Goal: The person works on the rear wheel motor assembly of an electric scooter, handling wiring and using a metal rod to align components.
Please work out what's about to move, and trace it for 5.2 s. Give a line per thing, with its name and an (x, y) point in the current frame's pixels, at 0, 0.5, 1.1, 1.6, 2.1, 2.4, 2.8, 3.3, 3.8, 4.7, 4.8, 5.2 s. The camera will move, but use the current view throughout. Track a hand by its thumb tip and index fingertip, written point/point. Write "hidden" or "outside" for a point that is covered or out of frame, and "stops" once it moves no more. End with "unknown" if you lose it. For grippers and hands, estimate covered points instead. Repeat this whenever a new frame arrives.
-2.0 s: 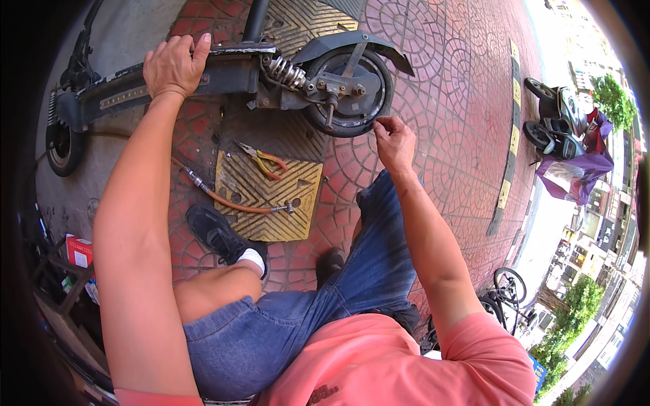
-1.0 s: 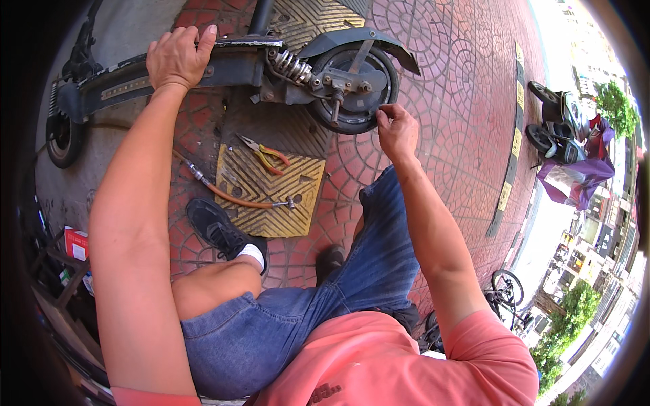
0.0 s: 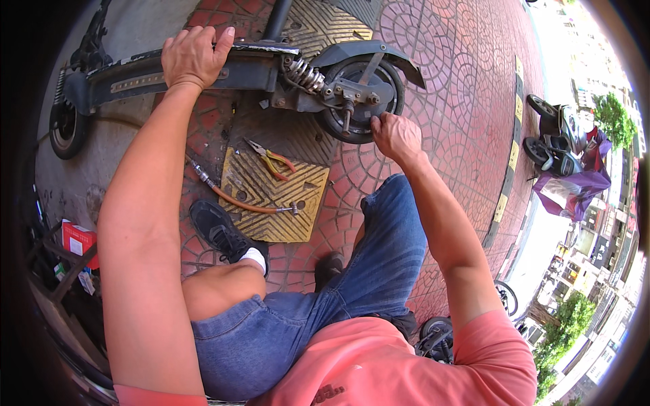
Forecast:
black electric scooter with seat: (244, 73) (244, 57) (241, 57) (238, 58) (245, 62) (241, 57) (252, 71) (241, 73) (226, 74) (186, 88) (187, 89) (209, 75)
right hand: (376, 121)/(387, 127) (378, 124)/(389, 133) (372, 125)/(379, 132) (371, 126)/(381, 128) (370, 126)/(376, 133) (392, 127)/(378, 129) (356, 178)/(358, 179) (334, 180)/(339, 180) (264, 133)/(263, 130) (248, 127)/(244, 131) (250, 132)/(248, 138) (244, 154)/(244, 146)

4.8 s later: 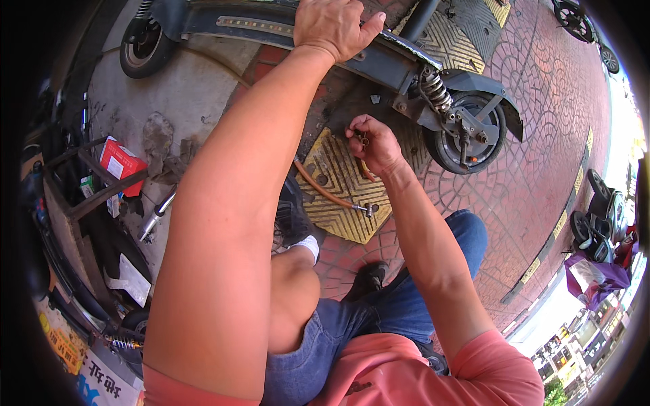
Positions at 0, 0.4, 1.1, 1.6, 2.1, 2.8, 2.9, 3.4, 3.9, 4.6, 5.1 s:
black electric scooter with seat: (368, 61) (392, 59) outside stops
yellow and orange handled pliers: (365, 170) (364, 159) (362, 142) (392, 239) (416, 240) hidden hidden hidden outside outside outside
orange air hose with metal chuck: (303, 171) (303, 171) (303, 171) (303, 171) (294, 182) hidden hidden hidden hidden hidden hidden
left hand: (384, 15)/(356, 17) (388, 16)/(356, 17) (286, 30)/(289, 53) (294, 125)/(286, 137) (291, 147)/(296, 155) unknown
right hand: (358, 122)/(353, 126) (339, 140)/(341, 132) (358, 149)/(375, 143) (400, 219)/(385, 230) (427, 200)/(420, 220) unknown

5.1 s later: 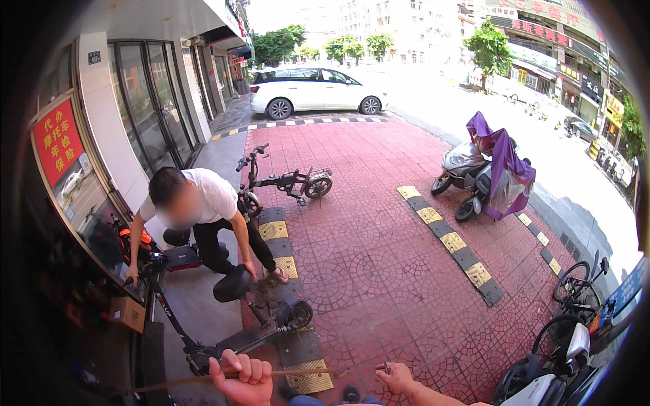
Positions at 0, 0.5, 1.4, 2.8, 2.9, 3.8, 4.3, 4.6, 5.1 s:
black electric scooter with seat: (244, 340) (244, 340) (244, 340) (244, 340) (244, 340) (244, 340) (244, 340) (244, 340) (202, 343)
yellow and orange handled pliers: (387, 368) (435, 375) (437, 381) hidden hidden (389, 394) (353, 399) (284, 384) (169, 367)
orange air hose with metal chuck: (284, 373) (249, 377) (352, 350) (203, 388) (203, 390) (190, 396) (127, 383) (118, 385) (111, 386)
left hand: (209, 358)/(236, 370) (229, 369)/(269, 375) (288, 360)/(328, 363) (162, 381)/(171, 384) (162, 383)/(172, 387) (163, 388)/(166, 390) (119, 376)/(126, 374) (111, 378)/(119, 377) (108, 380)/(114, 380)
right hand: (376, 373)/(380, 371) (425, 382)/(433, 382) (427, 387)/(432, 389) (421, 379)/(421, 381) (421, 378)/(421, 380) (383, 380)/(381, 382) (344, 387)/(341, 389) (276, 372)/(276, 374) (161, 369)/(176, 369)

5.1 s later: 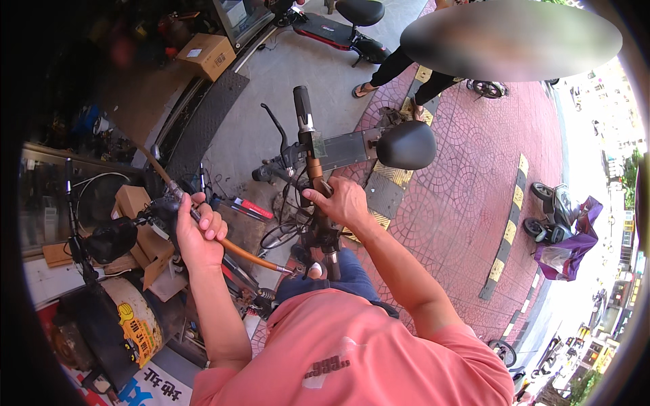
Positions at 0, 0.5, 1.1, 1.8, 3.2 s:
black electric scooter with seat: (340, 152) (341, 153) (338, 149) (358, 140) (398, 132)
orange air hose with metal chuck: (193, 213) (207, 226) (204, 199) (190, 155) (215, 92)
left hand: (183, 194)/(201, 196) (197, 207)/(211, 212) (210, 194)/(220, 199) (183, 139)/(191, 146) (180, 73)/(191, 73)
right hand: (311, 190)/(329, 194) (305, 192)/(326, 189) (322, 173)/(339, 160) (344, 166)/(355, 158) (432, 147)/(445, 153)

